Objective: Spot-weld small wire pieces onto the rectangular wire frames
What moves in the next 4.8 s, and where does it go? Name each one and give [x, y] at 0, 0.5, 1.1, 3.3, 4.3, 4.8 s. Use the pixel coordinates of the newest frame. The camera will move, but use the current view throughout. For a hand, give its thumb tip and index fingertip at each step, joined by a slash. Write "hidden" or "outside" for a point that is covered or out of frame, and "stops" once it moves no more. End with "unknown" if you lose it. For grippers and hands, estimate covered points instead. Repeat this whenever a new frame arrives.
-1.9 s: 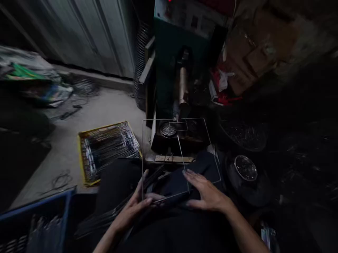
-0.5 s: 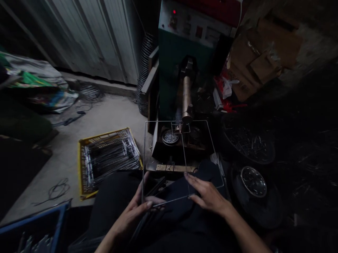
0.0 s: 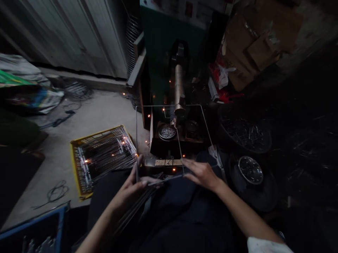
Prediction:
rectangular wire frame: [174, 142] [170, 108] [167, 105] [179, 157] [156, 147] [155, 145]
straight wire rod: [180, 149] [173, 109] [171, 108] hidden hidden hidden
small metal pin: hidden hidden hidden [227, 154] [173, 135] [173, 133]
left hand: [149, 181]/[141, 160] [147, 135]/[143, 119] [146, 132]/[144, 118] [160, 163]/[155, 164] [134, 159]/[136, 161] [133, 156]/[135, 159]
right hand: [186, 176]/[180, 160] [181, 132]/[181, 126] [190, 121]/[194, 117] [226, 153]/[226, 154] [174, 135]/[176, 137] [174, 134]/[177, 135]

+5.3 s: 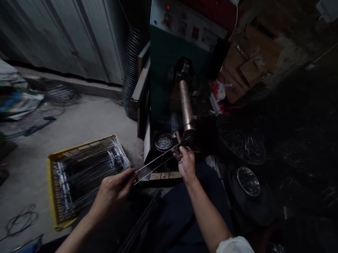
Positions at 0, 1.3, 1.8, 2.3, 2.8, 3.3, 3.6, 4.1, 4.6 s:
rectangular wire frame: [161, 160] hidden hidden [181, 157] [184, 152] [184, 147] [183, 144] [186, 142] [189, 142]
small metal pin: hidden hidden hidden [220, 164] [180, 156] [180, 149] [180, 147] [183, 144] [184, 144]
right hand: [180, 146]/[182, 147] [244, 177]/[242, 176] [245, 183]/[244, 181] [221, 164]/[219, 165] [183, 153]/[183, 156] [181, 148]/[181, 150] [181, 146]/[181, 147] [184, 144]/[182, 148] [187, 144]/[185, 148]

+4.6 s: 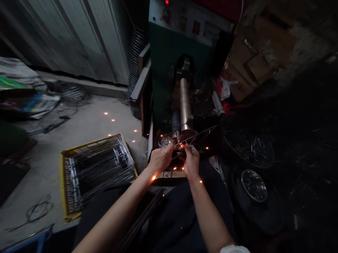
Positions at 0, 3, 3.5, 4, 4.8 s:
U-shaped wire piece: hidden hidden [228, 203] [222, 214] [190, 179]
right hand: [186, 145]/[184, 149] [252, 153]/[252, 152] [227, 218]/[222, 213] [229, 199]/[230, 200] [192, 165]/[195, 169]

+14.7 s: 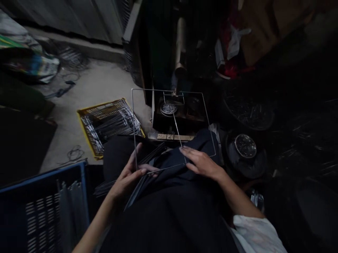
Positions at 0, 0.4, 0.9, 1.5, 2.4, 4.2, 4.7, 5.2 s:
rectangular wire frame: [172, 129] [174, 132] [176, 126] [175, 122] [169, 75] hidden hidden [171, 125]
straight wire rod: [180, 138] [180, 136] [181, 129] [180, 124] [171, 77] hidden hidden hidden
U-shaped wire piece: [173, 100] [175, 102] [176, 94] [174, 91] [166, 48] hidden hidden hidden
left hand: [148, 170]/[140, 147] [147, 167]/[140, 148] [148, 158]/[144, 140] [150, 154]/[144, 136] [144, 97]/[139, 83] unknown
right hand: [186, 164]/[178, 149] [186, 165]/[178, 151] [186, 158]/[179, 143] [185, 153]/[178, 139] [181, 99]/[182, 89] [241, 142]/[240, 141] [243, 143]/[242, 142] [220, 126]/[219, 126]

